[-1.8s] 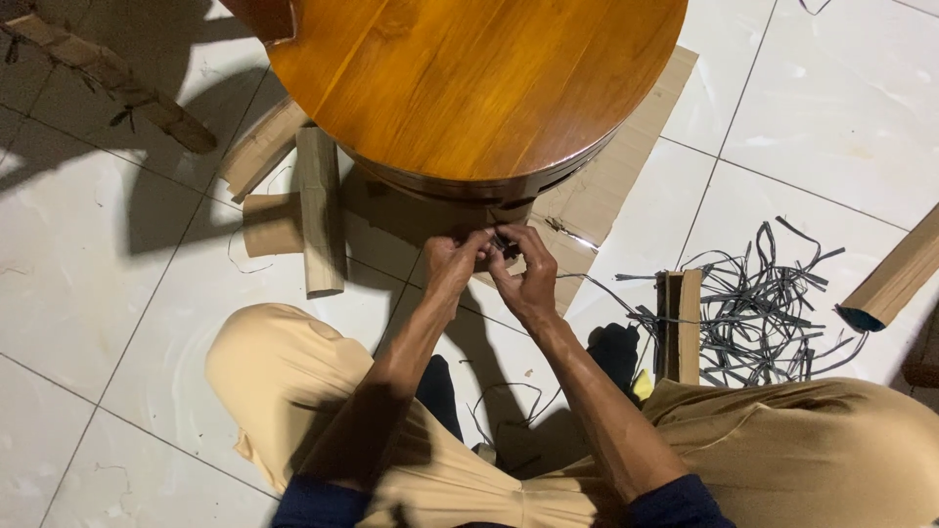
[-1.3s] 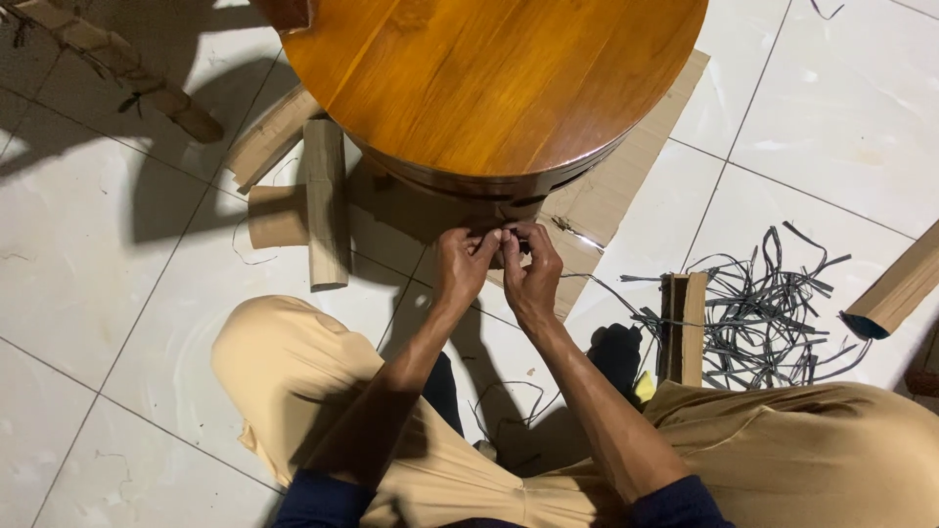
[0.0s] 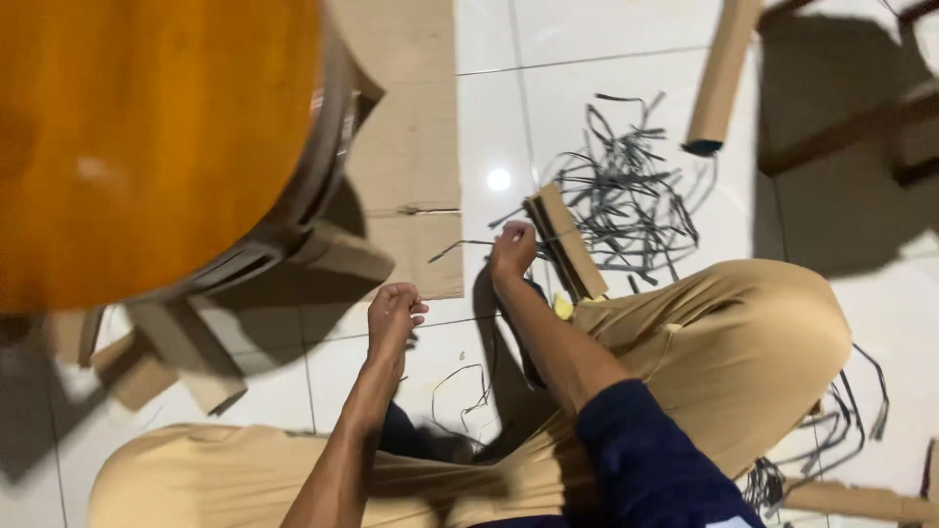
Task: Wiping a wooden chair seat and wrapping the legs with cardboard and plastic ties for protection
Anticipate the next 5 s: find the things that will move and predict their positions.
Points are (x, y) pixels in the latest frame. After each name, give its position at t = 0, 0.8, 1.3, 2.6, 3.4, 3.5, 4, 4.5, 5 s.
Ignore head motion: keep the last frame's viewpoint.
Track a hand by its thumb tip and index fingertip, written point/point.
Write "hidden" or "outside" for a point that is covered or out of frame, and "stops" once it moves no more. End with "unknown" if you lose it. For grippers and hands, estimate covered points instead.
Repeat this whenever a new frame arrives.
grey plastic tie: hidden (528, 160) (352, 243) (348, 271) (350, 290) (354, 283) (339, 272) (327, 267) (338, 263)
left hand: (411, 295)/(408, 290) (434, 290)/(433, 283) (313, 276)/(317, 279) (335, 277)/(337, 274) (334, 273)/(342, 289) (333, 273)/(342, 282) (335, 273)/(340, 289) (327, 269)/(330, 276) (336, 272)/(337, 277)
right hand: (513, 224)/(511, 228) (529, 177)/(519, 180) (359, 249)/(359, 239) (365, 269)/(357, 275) (326, 306)/(322, 327) (327, 306)/(324, 329) (346, 277)/(343, 296) (329, 291)/(332, 309) (342, 253)/(337, 270)

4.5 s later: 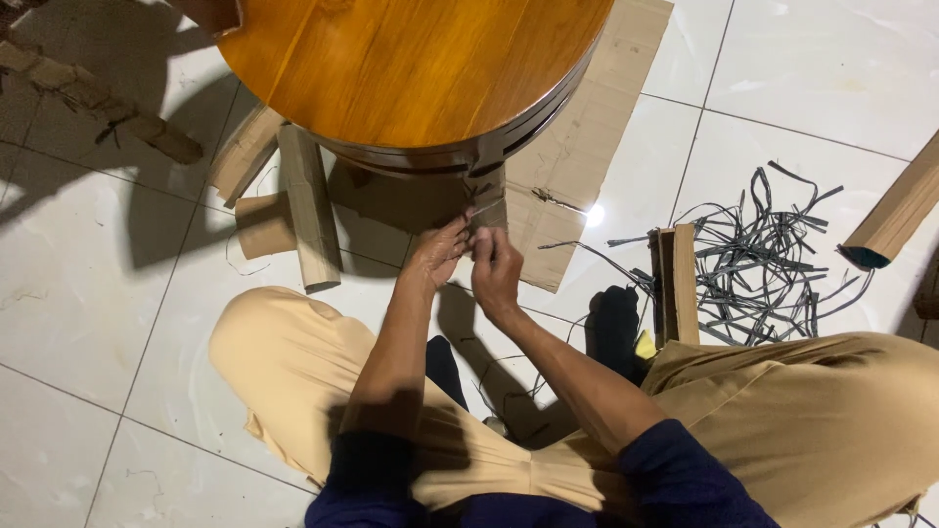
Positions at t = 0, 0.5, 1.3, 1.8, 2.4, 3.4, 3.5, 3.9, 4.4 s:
left hand: (479, 213)/(473, 220) (476, 220)/(469, 226) (467, 219)/(463, 228) (464, 221)/(454, 230) (449, 232)/(447, 225) (462, 217)/(462, 239) (462, 218)/(461, 237) (465, 220)/(460, 223) (482, 226)/(466, 230)
right hand: (483, 229)/(475, 247) (506, 201)/(494, 215) (469, 222)/(467, 216) (490, 215)/(487, 220) (521, 206)/(516, 207) (521, 209)/(524, 210) (520, 210)/(524, 206) (483, 228)/(476, 227) (481, 230)/(476, 233)

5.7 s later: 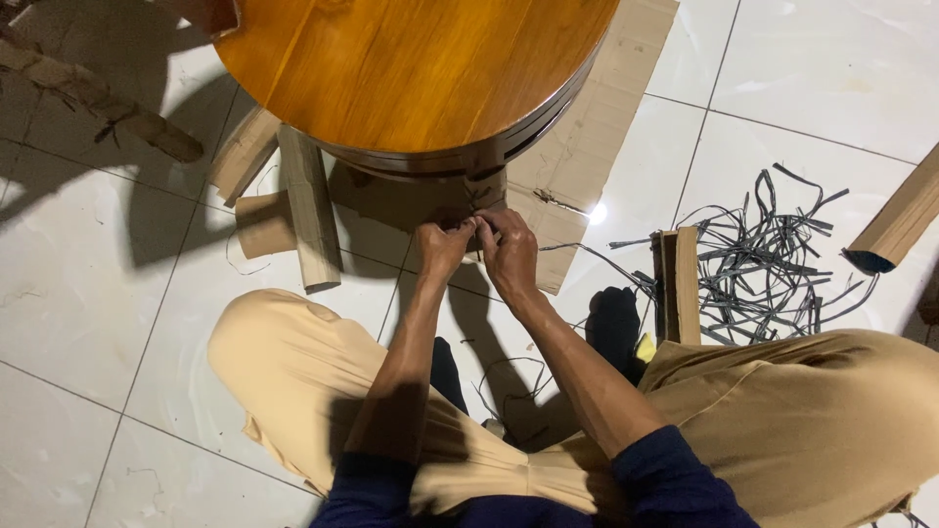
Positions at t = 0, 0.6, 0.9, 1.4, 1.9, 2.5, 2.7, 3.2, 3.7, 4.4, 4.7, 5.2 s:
grey plastic tie: (477, 220) (469, 219) (475, 221) (474, 220) (475, 219) (472, 224) (472, 218) (484, 218) (481, 215) (490, 216) (502, 216) (502, 216)
left hand: (467, 225)/(460, 224) (458, 217)/(454, 224) (472, 226)/(457, 222) (468, 224)/(450, 228) (466, 225)/(451, 220) (463, 227)/(452, 217) (458, 222)/(453, 222) (461, 230)/(459, 227) (445, 226)/(448, 229) (432, 221)/(428, 215) (432, 225)/(436, 220) (506, 229)/(503, 226)
right hand: (480, 220)/(477, 216) (474, 221)/(475, 216) (481, 215)/(476, 218) (478, 220)/(473, 219) (478, 230)/(473, 213) (480, 227)/(472, 216) (482, 223)/(475, 215) (497, 221)/(497, 216) (501, 224)/(502, 217) (527, 209)/(531, 202) (555, 215)/(557, 209) (605, 221)/(612, 209)

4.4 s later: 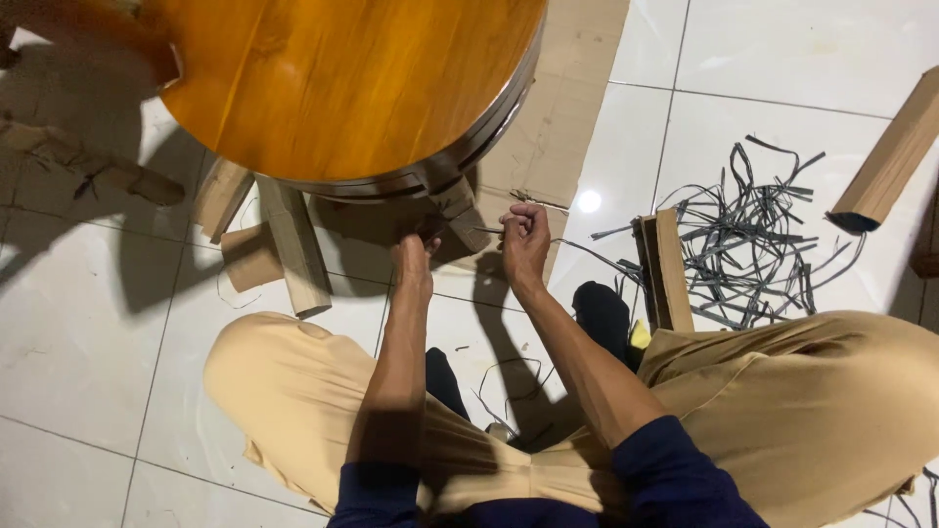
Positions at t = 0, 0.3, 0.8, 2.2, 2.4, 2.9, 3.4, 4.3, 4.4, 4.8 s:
thin dark plastic tie: hidden hidden (609, 209) (538, 240) (528, 228) (518, 185) (484, 244) (478, 256) (477, 254) (459, 256)
left hand: (421, 236)/(418, 230) (422, 239)/(426, 234) (495, 237)/(493, 234) (491, 253)/(497, 257) (496, 274)/(496, 271) (467, 263)/(465, 262) (458, 253)/(459, 244) (448, 261)/(447, 252) (452, 248)/(446, 250) (457, 249)/(460, 249)
right hand: (511, 216)/(515, 209) (542, 219)/(544, 212) (596, 219)/(602, 207) (509, 264)/(503, 259) (520, 244)/(509, 242) (521, 217)/(515, 221) (496, 230)/(491, 237) (505, 230)/(499, 233) (504, 231)/(498, 234) (499, 237)/(498, 239)

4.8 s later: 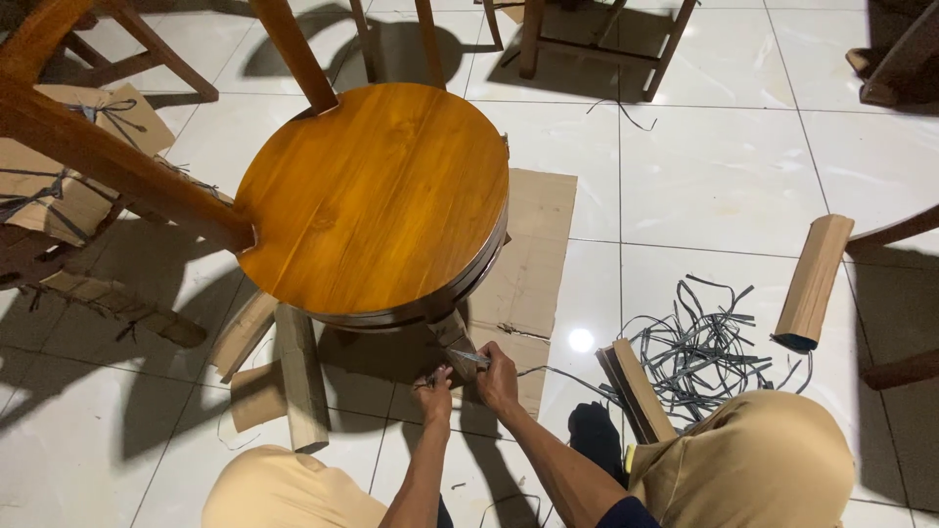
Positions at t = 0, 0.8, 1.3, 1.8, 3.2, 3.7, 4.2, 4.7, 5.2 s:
thin dark plastic tie: (445, 377) (458, 383) (459, 380) (465, 369) stops
left hand: (443, 371)/(446, 371) (450, 367)/(450, 369) (452, 369)/(456, 371) (460, 371)/(463, 373) (460, 383)/(464, 387) (454, 370)/(464, 368) (461, 367)/(459, 372) stops
right hand: (480, 357)/(479, 359) (479, 367)/(479, 363) (477, 368)/(478, 362) (467, 360)/(472, 363) (464, 368)/(455, 373) (466, 373)/(457, 376) (464, 373)/(465, 382) (463, 372)/(469, 385) (467, 374)/(471, 387)

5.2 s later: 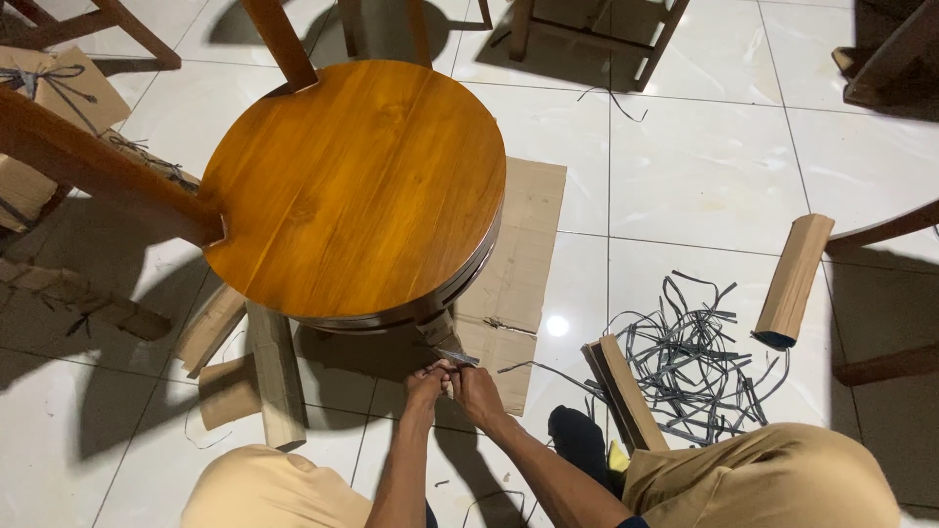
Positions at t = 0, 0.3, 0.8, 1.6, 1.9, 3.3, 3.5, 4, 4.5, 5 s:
right hand: (451, 373)/(455, 386) (456, 372)/(458, 384) (455, 376)/(459, 383) (451, 382)/(453, 376) (452, 382)/(454, 389) (464, 373)/(461, 372) (461, 376)/(460, 373) (465, 380)/(466, 379) (465, 362)/(462, 356) (464, 361)/(459, 360)

